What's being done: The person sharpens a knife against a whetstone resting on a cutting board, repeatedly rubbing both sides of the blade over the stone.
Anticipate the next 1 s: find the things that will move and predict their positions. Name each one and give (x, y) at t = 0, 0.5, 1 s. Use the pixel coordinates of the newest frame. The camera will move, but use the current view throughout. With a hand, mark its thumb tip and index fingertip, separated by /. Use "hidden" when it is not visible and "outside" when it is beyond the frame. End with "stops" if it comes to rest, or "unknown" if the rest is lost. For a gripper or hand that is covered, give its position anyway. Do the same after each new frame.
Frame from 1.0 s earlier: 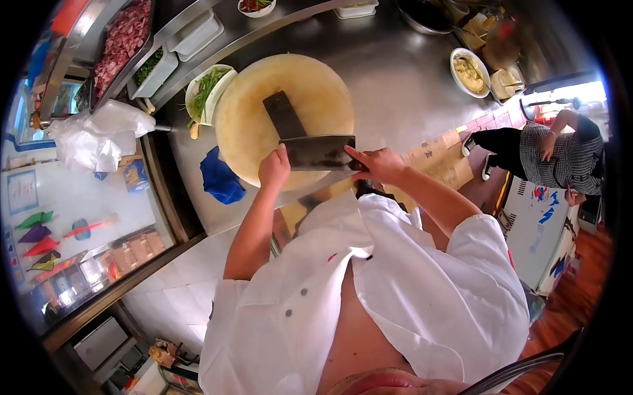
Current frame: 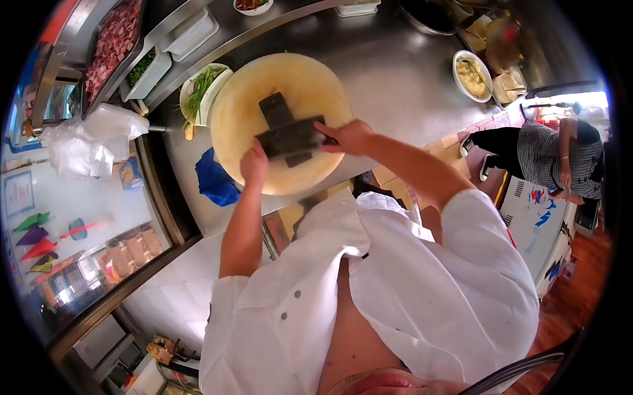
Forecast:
dark steel cleaver: (293, 137) (267, 151) (250, 143)
left hand: (258, 142)/(262, 158) (239, 167)/(250, 177) (210, 169)/(225, 172)
right hand: (328, 154)/(321, 126) (303, 149)/(286, 129) (290, 140)/(274, 119)

